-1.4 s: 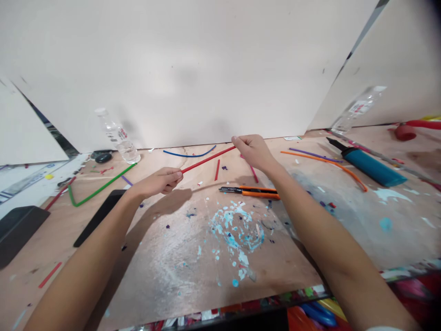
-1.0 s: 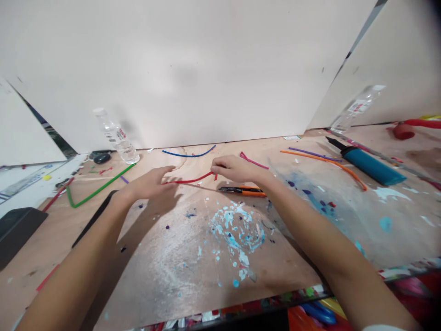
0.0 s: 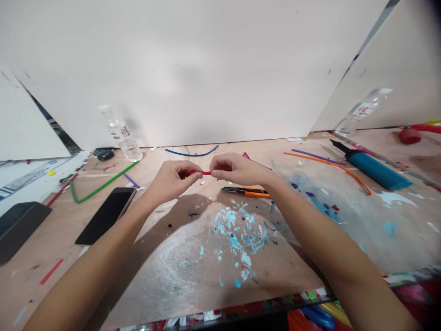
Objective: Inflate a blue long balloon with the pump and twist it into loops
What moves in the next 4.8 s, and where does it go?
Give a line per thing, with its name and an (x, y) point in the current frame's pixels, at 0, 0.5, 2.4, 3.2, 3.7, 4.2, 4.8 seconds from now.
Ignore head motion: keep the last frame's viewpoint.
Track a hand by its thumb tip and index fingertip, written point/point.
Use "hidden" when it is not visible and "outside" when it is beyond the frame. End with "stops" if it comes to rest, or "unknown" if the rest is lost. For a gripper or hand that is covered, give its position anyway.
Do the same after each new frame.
red uninflated long balloon: (205, 173) (203, 164) (178, 197) (164, 178) (152, 173) stops
teal balloon hand pump: (371, 166) (371, 166) (364, 139) (258, 192) (255, 187) (258, 198) (217, 258)
blue long balloon: (193, 154) (193, 154) (193, 154) (193, 154) (199, 143) (198, 109) (177, 134)
left hand: (201, 174)/(202, 176) (193, 171)/(195, 170) (191, 173)/(187, 171) (177, 158)/(175, 152) (189, 144)/(190, 147) (189, 110)/(196, 101) (175, 94)/(195, 113)
right hand: (212, 176)/(213, 177) (223, 159)/(223, 164) (333, 162)/(328, 160) (254, 198)/(249, 197) (255, 201)/(250, 201) (243, 175)/(232, 164) (196, 170)/(192, 173)

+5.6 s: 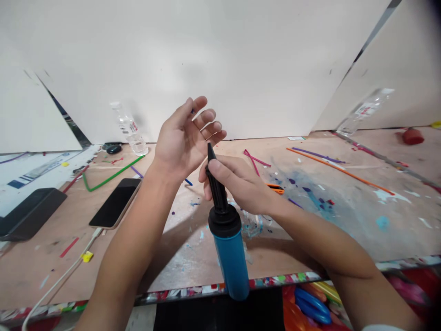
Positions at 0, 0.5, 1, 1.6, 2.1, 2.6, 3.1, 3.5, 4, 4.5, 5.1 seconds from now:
teal balloon hand pump: (228, 241) (231, 241) (229, 242) (230, 242) (236, 243) (241, 248) (249, 250) (254, 253) (252, 255) stops
blue long balloon: (188, 181) (208, 134) (211, 142) (206, 131) (220, 138) (231, 136) (249, 139) (248, 140) (262, 127) (263, 128) (256, 133)
left hand: (191, 99)/(209, 104) (216, 114)/(236, 137) (222, 131)/(244, 154) (229, 135)/(250, 157) (244, 158)/(249, 161) (254, 167)/(263, 164) (265, 174)/(268, 175) (265, 179)/(258, 188) (253, 152)/(250, 141) (241, 150)/(250, 147) (230, 163)/(239, 160)
right hand: (209, 160)/(202, 181) (206, 161)/(204, 183) (205, 161)/(203, 181) (217, 167)/(221, 186) (244, 153)/(231, 141) (245, 151)/(243, 149) (259, 151)/(272, 149) (260, 152)/(287, 153) (252, 158)/(274, 152) (257, 155)/(291, 154) (254, 165)/(287, 168)

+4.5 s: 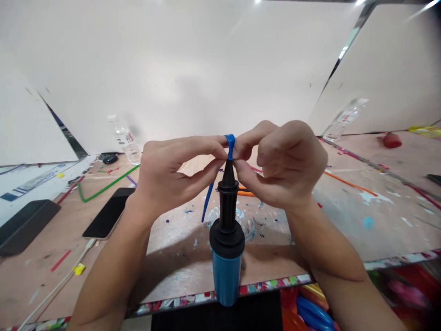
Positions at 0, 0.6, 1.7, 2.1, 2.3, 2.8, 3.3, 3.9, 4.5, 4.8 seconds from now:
teal balloon hand pump: (227, 254) (226, 254) (218, 250) (202, 231) (189, 171) (187, 216) (206, 227) (212, 222) (214, 232) (217, 228)
blue long balloon: (229, 145) (224, 149) (215, 153) (220, 171) (187, 172) (130, 174) (144, 162) (145, 167) (151, 156) (156, 163)
left hand: (219, 161)/(226, 158) (211, 172)/(217, 170) (229, 156)/(237, 173) (213, 147)/(215, 155) (157, 132)/(155, 144) (165, 145)/(160, 148) (171, 147)/(171, 150) (169, 143)/(170, 149) (175, 148)/(174, 153) (179, 153)/(179, 158)
right hand: (232, 165)/(258, 164) (230, 174)/(255, 176) (233, 168)/(250, 174) unknown

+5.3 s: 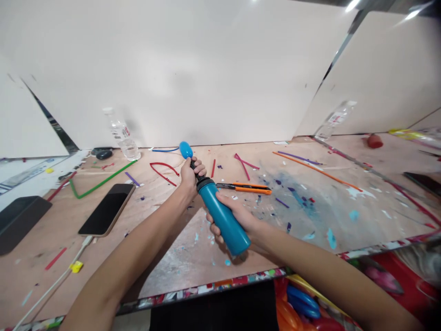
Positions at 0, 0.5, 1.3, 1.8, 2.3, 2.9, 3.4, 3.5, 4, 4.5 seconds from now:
teal balloon hand pump: (218, 211) (209, 238) (212, 220) (215, 210) (235, 263) (221, 266) (222, 251) (215, 295) (213, 282) (237, 294)
blue long balloon: (176, 149) (170, 132) (167, 116) (169, 102) (167, 66) (151, 18) (173, 50) (165, 40) (171, 33) (169, 21)
left hand: (194, 157)/(195, 160) (175, 145)/(175, 147) (175, 130)/(179, 135) (190, 131)/(193, 136) (203, 139)/(208, 146) (208, 136)/(212, 143) (200, 144)/(205, 150) (189, 132)/(193, 137) (194, 145)/(196, 149) (205, 173)/(209, 180)
right hand: (217, 195)/(211, 217) (209, 215)/(200, 249) (208, 202)/(200, 217) (212, 191)/(203, 212) (229, 224)/(206, 255) (221, 229)/(194, 259) (218, 222)/(194, 242) (212, 238)/(186, 271) (213, 238)/(187, 257) (221, 222)/(200, 237)

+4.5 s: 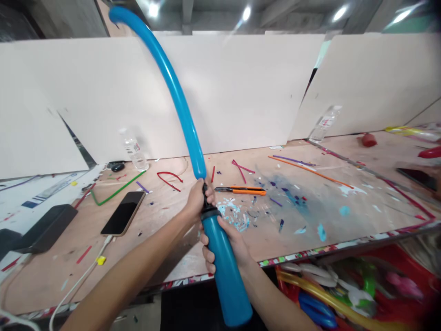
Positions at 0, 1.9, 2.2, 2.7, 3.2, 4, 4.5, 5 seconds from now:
teal balloon hand pump: (222, 257) (251, 176) stops
blue long balloon: (169, 74) (285, 95) (283, 132) (247, 166) (251, 159) (301, 144) (293, 124) (270, 116)
left hand: (203, 177)/(205, 183) (192, 206)/(191, 213) (183, 201)/(178, 212) (155, 191)/(147, 201) (159, 195)/(150, 206) (191, 198)/(187, 213) (197, 201)/(193, 220) (198, 203)/(192, 223)
right hand: (215, 215)/(199, 228) (217, 179)/(214, 182) (222, 175)/(220, 177) (227, 174)/(228, 172) (228, 178)/(230, 174) (204, 196)/(202, 201) (208, 188)/(210, 200) (207, 190)/(214, 202)

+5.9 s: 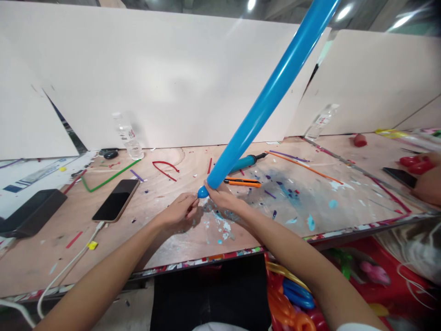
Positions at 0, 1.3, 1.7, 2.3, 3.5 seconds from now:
blue long balloon: (276, 90) (254, 85) (267, 85) (293, 104) (206, 91)
left hand: (198, 193)/(193, 208) (200, 199)/(200, 190) (198, 209)/(203, 202) (196, 186)/(198, 178) (200, 182)/(198, 183)
right hand: (202, 181)/(209, 190) (195, 191)/(193, 197) unknown

